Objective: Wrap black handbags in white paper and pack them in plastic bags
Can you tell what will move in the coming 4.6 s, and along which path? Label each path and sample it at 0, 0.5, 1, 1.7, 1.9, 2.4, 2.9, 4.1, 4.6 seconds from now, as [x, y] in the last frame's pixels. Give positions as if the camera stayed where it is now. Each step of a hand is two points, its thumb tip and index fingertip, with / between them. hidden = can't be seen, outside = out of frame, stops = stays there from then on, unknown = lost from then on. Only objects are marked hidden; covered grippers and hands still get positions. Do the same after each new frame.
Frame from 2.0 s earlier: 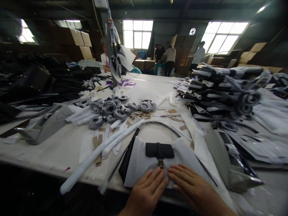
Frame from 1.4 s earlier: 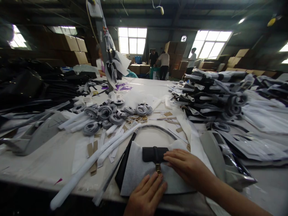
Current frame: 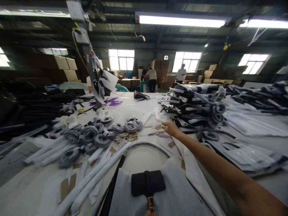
white rectangular foam pad: [160, 115] [157, 114] [150, 199] [143, 208] [147, 207] [146, 213] [146, 208] [149, 210] [149, 210]
white foam tube: [101, 174] [101, 174] [101, 174] [101, 174] [101, 174] [101, 174] [101, 174] [100, 170] [150, 201]
right hand: [161, 127]/[162, 125] [156, 118]/[158, 116] [171, 168]/[163, 161] [163, 211]/[150, 193] outside/[153, 200] outside/[151, 205] outside/[151, 205] [114, 160]/[111, 157] [176, 205]/[170, 191]

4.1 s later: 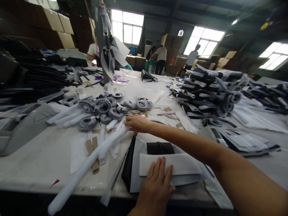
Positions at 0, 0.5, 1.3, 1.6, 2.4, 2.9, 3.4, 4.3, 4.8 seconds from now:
black handbag with white paper cover: [161, 163] [161, 163] [161, 163] [161, 163] [163, 165] [166, 166] [166, 166] [164, 165] [161, 158]
white rectangular foam pad: [168, 165] [168, 165] [168, 165] [168, 165] [167, 165] [167, 166] [167, 166] [162, 163] [157, 155]
white foam tube: [118, 137] [165, 161] [172, 170] [189, 186] hidden hidden hidden hidden hidden
white paper strip: hidden hidden hidden hidden hidden hidden hidden [231, 181] [206, 166]
left hand: [176, 189]/[172, 166] [171, 184]/[173, 166] [160, 175]/[173, 173] unknown
right hand: [129, 130]/[127, 128] [188, 166]/[184, 157] [187, 170]/[181, 164] [225, 205]/[214, 180] [188, 191]/[182, 191] [195, 182]/[185, 172] [197, 186]/[189, 177] outside/[209, 201] [201, 168]/[196, 158]

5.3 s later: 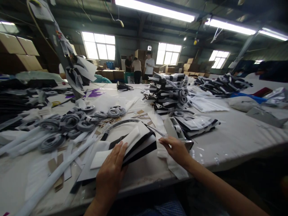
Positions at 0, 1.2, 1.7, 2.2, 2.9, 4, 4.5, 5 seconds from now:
black handbag with white paper cover: [121, 150] [121, 150] [127, 154] [128, 158] stops
white rectangular foam pad: [118, 149] [119, 149] [127, 154] [130, 158] stops
white paper strip: [163, 150] [148, 179] [139, 153] [133, 137] [133, 133] [139, 156] [142, 158] [143, 156]
left hand: [120, 161]/[125, 144] [120, 161]/[126, 144] [131, 164]/[138, 152] [136, 169]/[141, 157] [135, 169]/[141, 157] [131, 170]/[138, 157] [134, 170]/[141, 157] [134, 171]/[142, 159]
right hand: [161, 145]/[158, 146] [132, 160]/[129, 153] [142, 140]/[140, 142] [131, 134]/[133, 131] [128, 129]/[129, 128] [147, 162]/[139, 164] [158, 190]/[146, 188] [156, 201]/[148, 198]

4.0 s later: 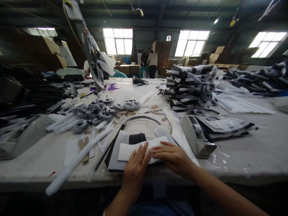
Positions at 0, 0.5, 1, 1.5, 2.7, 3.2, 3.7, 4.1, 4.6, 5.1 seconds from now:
white paper strip: [154, 149] [155, 151] [156, 149] [157, 154] [157, 151] [156, 154] [156, 151] stops
left hand: [144, 160]/[151, 150] [147, 162]/[154, 150] [147, 162]/[156, 153] [149, 165]/[157, 156] [149, 165]/[157, 159] [150, 166]/[154, 162] [148, 164]/[154, 159] [149, 163]/[157, 156] [146, 164]/[156, 157] [145, 166]/[157, 157]
right hand: [161, 156]/[153, 157] [170, 186]/[157, 180] [168, 195]/[159, 190] [168, 166]/[160, 163] unknown

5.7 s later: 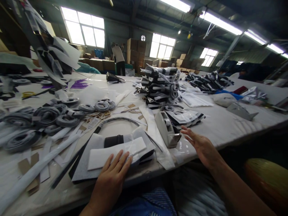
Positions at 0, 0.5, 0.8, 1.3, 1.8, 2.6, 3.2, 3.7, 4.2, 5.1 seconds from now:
piece of clear tape: [180, 133] [181, 138] [181, 145] [182, 146] [185, 144] [158, 149] [130, 155] [129, 151] [128, 148] [135, 148]
left hand: [121, 169]/[133, 157] [122, 169]/[132, 157] [121, 169]/[132, 158] [122, 170]/[132, 158] [122, 170]/[132, 158] [122, 168]/[132, 158] [125, 168]/[133, 158] [123, 167]/[134, 156] [119, 167]/[130, 151] [122, 167]/[135, 159]
right hand: [189, 130]/[182, 132] [191, 144]/[186, 144] [188, 151]/[184, 151] [184, 144]/[183, 146] [196, 149]/[190, 146] unknown

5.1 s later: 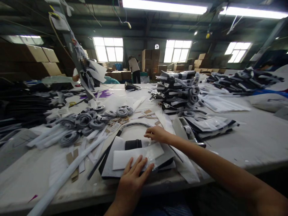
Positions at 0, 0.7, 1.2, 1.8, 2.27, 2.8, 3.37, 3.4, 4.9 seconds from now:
black handbag with white paper cover: [136, 157] [136, 157] [136, 157] [137, 156] [133, 147] [132, 145] [131, 144] [131, 144] [136, 154]
white rectangular foam pad: [138, 157] [138, 157] [138, 157] [138, 153] [130, 141] [128, 141] [129, 137] [129, 138] [138, 153]
white paper strip: [153, 156] [151, 159] [150, 157] [149, 157] [141, 144] [140, 142] [139, 139] [139, 140] [150, 150]
piece of clear tape: [153, 154] hidden hidden [150, 159] [141, 145] [140, 143] [139, 140] [139, 140] [151, 151]
white paper strip: hidden hidden hidden [170, 143] [170, 143] [171, 147] [160, 158] [160, 159] [120, 137]
left hand: [142, 171]/[153, 164] [144, 172]/[153, 164] [140, 174]/[148, 159] [121, 178]/[128, 160] [118, 165]/[120, 150] [116, 163]/[117, 148] [115, 162]/[116, 147] [115, 162]/[116, 147] [130, 173]/[137, 160]
right hand: [144, 139]/[146, 140] [148, 159]/[147, 149] [149, 159]/[146, 152] [141, 188]/[140, 189] [133, 195]/[130, 186] [170, 147]/[169, 147] [160, 169]/[156, 169] [160, 168]/[156, 166] [125, 135]/[126, 132]

